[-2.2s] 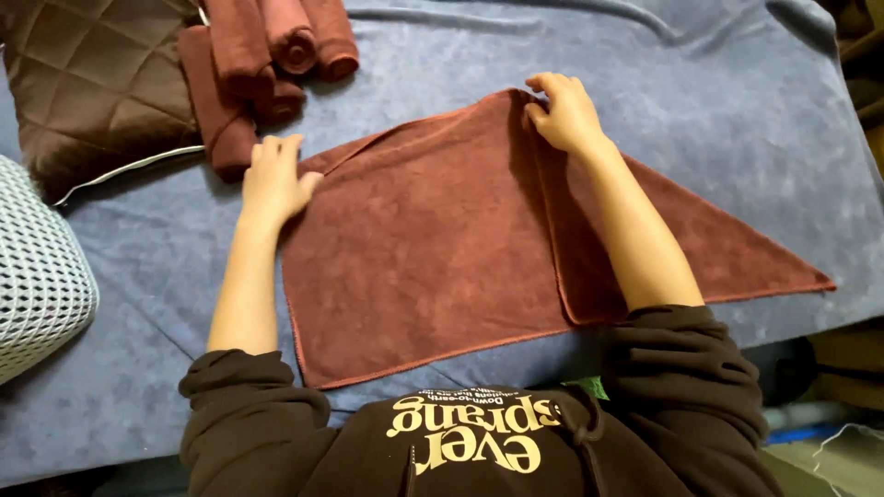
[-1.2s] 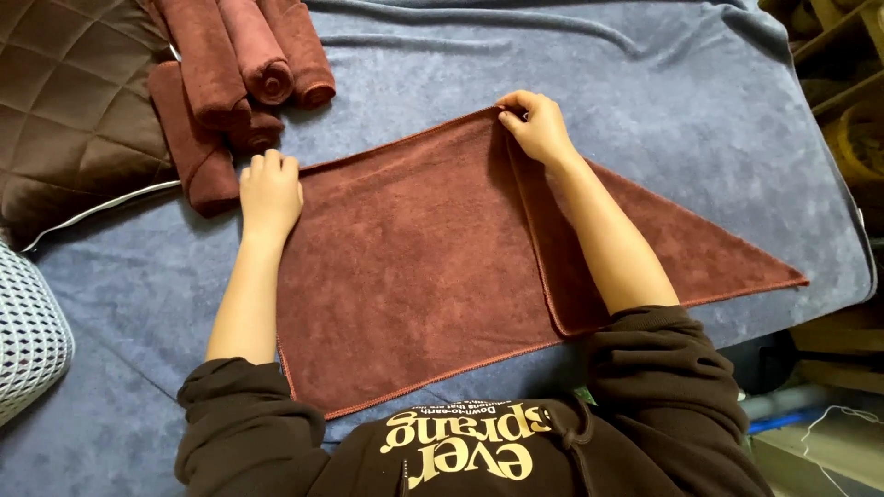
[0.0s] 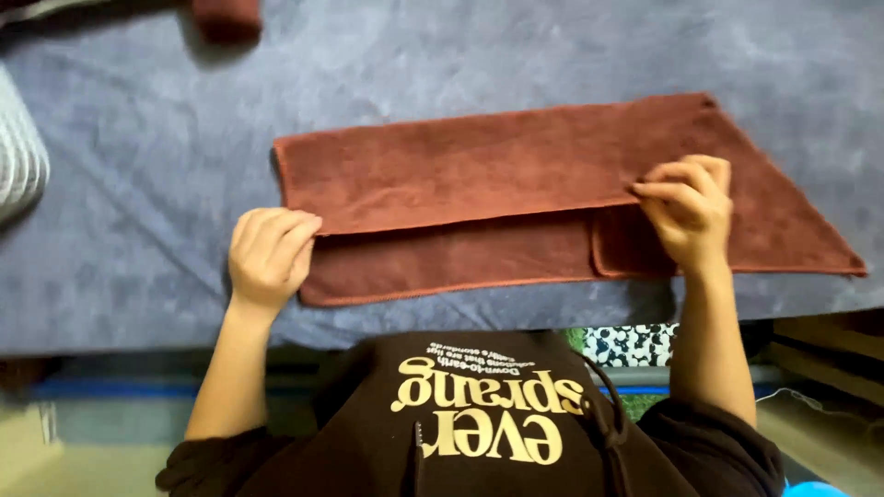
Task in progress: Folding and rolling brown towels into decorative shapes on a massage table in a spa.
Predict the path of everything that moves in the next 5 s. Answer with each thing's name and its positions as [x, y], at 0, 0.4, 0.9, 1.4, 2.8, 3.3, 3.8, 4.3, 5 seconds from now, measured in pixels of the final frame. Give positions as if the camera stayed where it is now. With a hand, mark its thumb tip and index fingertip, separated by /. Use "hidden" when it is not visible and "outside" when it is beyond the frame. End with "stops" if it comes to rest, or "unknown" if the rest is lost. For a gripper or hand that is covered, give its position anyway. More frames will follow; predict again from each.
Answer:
brown towel: [539, 193] [516, 200] [506, 202] [510, 207] [611, 214] [604, 219] [598, 218] [579, 204] [564, 214]
left hand: [307, 225]/[318, 221] [295, 274]/[309, 277] [296, 289]/[304, 296] [301, 296]/[308, 304] [615, 217]/[625, 192] [624, 247]/[665, 213] [622, 249]/[665, 214] [573, 190]/[609, 145] [331, 194]/[315, 176]
right hand: [636, 188]/[636, 189] [628, 227]/[631, 235] [620, 255]/[623, 261] [616, 265]/[619, 273] [695, 185]/[692, 169] [758, 155]/[784, 135] [744, 142]/[768, 111] [701, 142]/[735, 103] [738, 160]/[755, 154]

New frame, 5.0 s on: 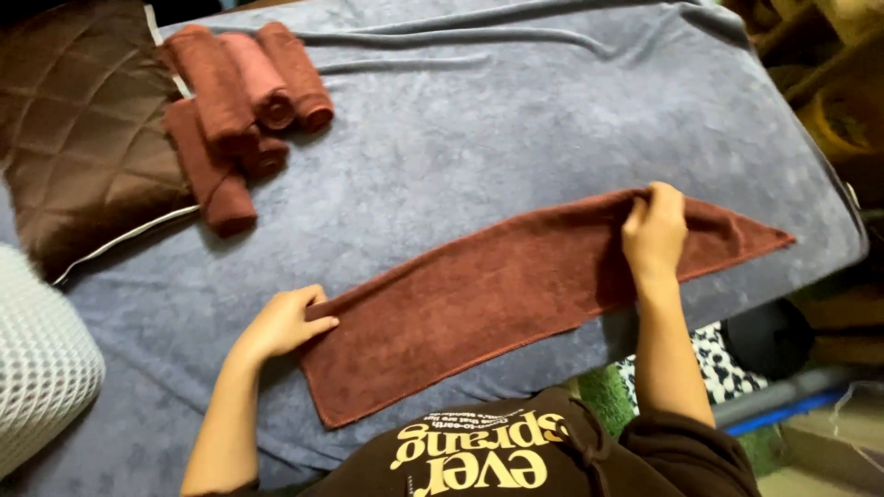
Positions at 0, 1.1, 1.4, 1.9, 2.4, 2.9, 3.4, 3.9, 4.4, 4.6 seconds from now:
brown towel: [525, 283] [520, 105] [430, 175] [432, 164] [433, 161] [441, 166] [444, 188] [443, 197] [445, 195] [447, 209]
left hand: [335, 326]/[320, 316] [476, 301]/[460, 312] [453, 291]/[448, 295] [459, 285]/[457, 271] [461, 296]/[467, 293] [437, 301]/[442, 302] [421, 312]/[422, 317] [423, 318]/[425, 325] [427, 317]/[428, 324] [432, 330]/[431, 338]
right hand: [641, 201]/[650, 193] outside outside [466, 149]/[465, 131] [504, 280]/[520, 262] [522, 277]/[534, 250] [541, 287]/[547, 265] [510, 290]/[511, 287] [536, 282]/[551, 272] [547, 292]/[558, 270]

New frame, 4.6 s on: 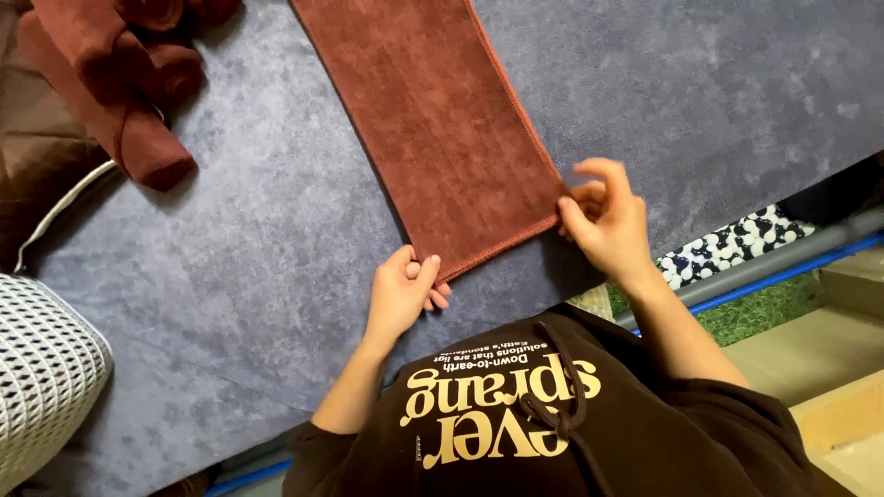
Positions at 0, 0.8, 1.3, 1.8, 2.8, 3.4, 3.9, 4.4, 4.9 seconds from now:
brown towel: [428, 110] [450, 161] [452, 164] [453, 164] [451, 159] [443, 153] [442, 137] [434, 127] [403, 61]
left hand: [435, 260]/[436, 267] [458, 285]/[454, 275] [453, 276]/[447, 270] [459, 274]/[448, 267] [439, 263]/[438, 266] [443, 265]/[433, 258] [436, 247]/[416, 258] [454, 245]/[454, 240] [460, 238]/[447, 231]
right hand: [565, 201]/[579, 171] [553, 234]/[544, 234] [543, 226]/[541, 222] [544, 220]/[552, 218] [548, 212]/[546, 215] [542, 207]/[543, 211] [546, 194]/[556, 189] [533, 200]/[527, 204] [526, 200]/[525, 191]

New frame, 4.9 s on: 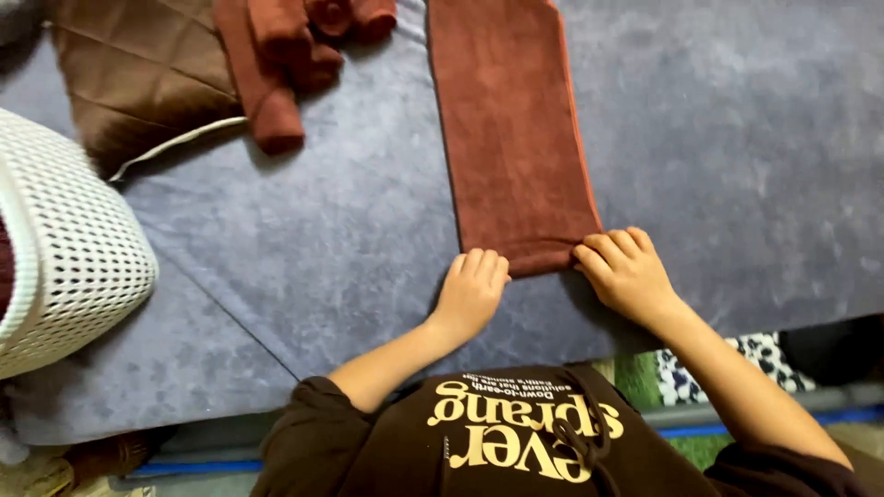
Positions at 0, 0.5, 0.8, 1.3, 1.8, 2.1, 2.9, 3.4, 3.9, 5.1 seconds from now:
brown towel: [511, 117] [507, 102] [510, 109] [513, 157] [513, 170] [508, 157] [497, 85] [496, 99] [501, 112] [507, 153]
left hand: [511, 274]/[500, 265] [504, 274]/[490, 272] [503, 269]/[484, 273] [497, 267]/[470, 270] [512, 273]/[508, 270] [518, 280]/[506, 266] [509, 275]/[512, 263] [512, 271]/[504, 272] [526, 279]/[513, 264] [513, 253]/[502, 258]
right hand: [577, 259]/[579, 251] [577, 261]/[582, 258] [579, 261]/[591, 258] [581, 255]/[608, 250] [571, 255]/[577, 254] [555, 273]/[570, 246] [531, 193]/[521, 152] [589, 169]/[578, 166] [552, 273]/[545, 266] [557, 250]/[564, 251]

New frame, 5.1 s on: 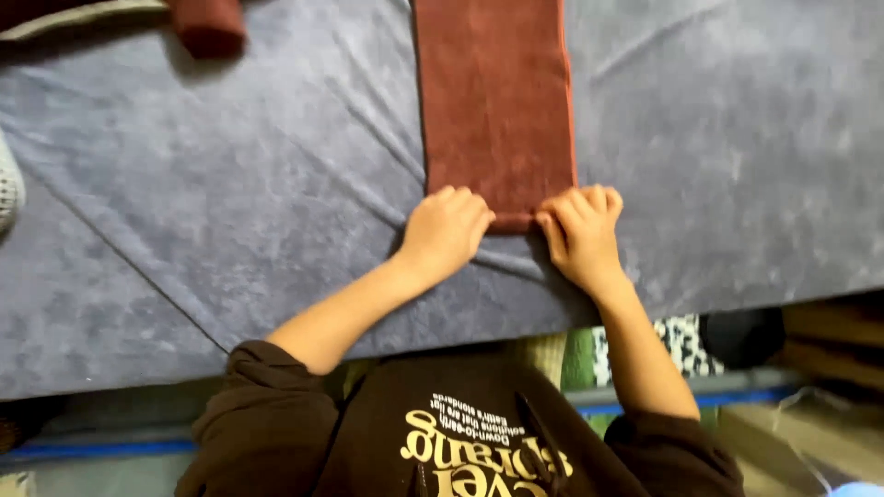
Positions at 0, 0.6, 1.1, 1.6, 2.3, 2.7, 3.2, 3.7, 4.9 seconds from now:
brown towel: [495, 97] [497, 118] [497, 112] [499, 103] [498, 98] [499, 103] [485, 199] [488, 217] [484, 212]
left hand: [490, 213]/[477, 218] [485, 205]/[478, 220] [490, 220]/[475, 214] [481, 198]/[463, 198] [474, 192]/[470, 194] [477, 196]/[461, 182] [451, 321]/[440, 299] [445, 295]/[423, 303] [464, 312]/[455, 291]
right hand: [537, 213]/[543, 215] [534, 230]/[533, 224] [539, 215]/[548, 198] [548, 200]/[563, 187] [554, 194]/[550, 196] [547, 187]/[553, 173] [529, 312]/[531, 295] [532, 289]/[541, 289] [479, 308]/[471, 291]

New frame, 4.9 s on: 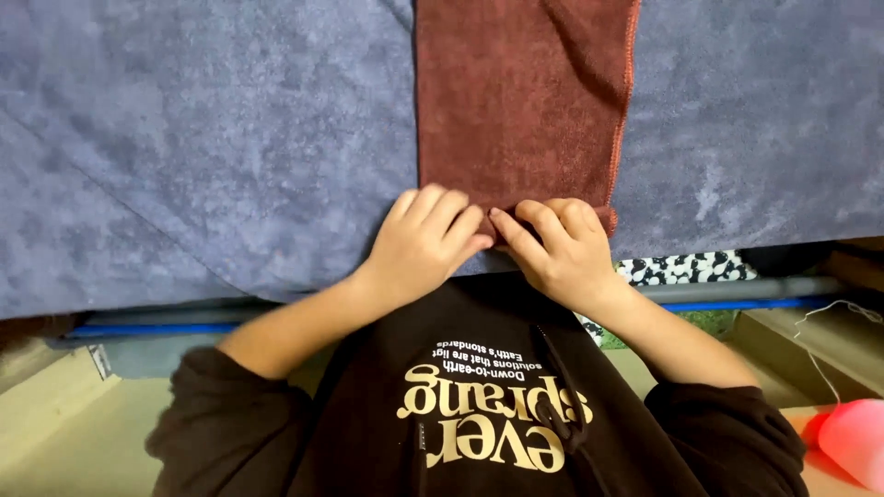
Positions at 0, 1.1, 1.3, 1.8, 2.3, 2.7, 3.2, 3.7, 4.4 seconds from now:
brown towel: [521, 108] [523, 108] [523, 104] [523, 99] [526, 82] [523, 90] [526, 86] [521, 64] outside
left hand: [488, 242]/[477, 214] [481, 210]/[478, 203] [497, 242]/[480, 212] [498, 204]/[470, 202] [484, 168]/[463, 167] [492, 161]/[476, 164] [537, 218]/[518, 187] [499, 200]/[504, 202] [504, 226]/[499, 220]
right hand: [505, 234]/[497, 214] [532, 232]/[536, 221] [530, 224]/[540, 209] [540, 224]/[545, 202] [561, 194]/[578, 195] [525, 211]/[529, 189] [669, 99]/[667, 105] [578, 29]/outside outside

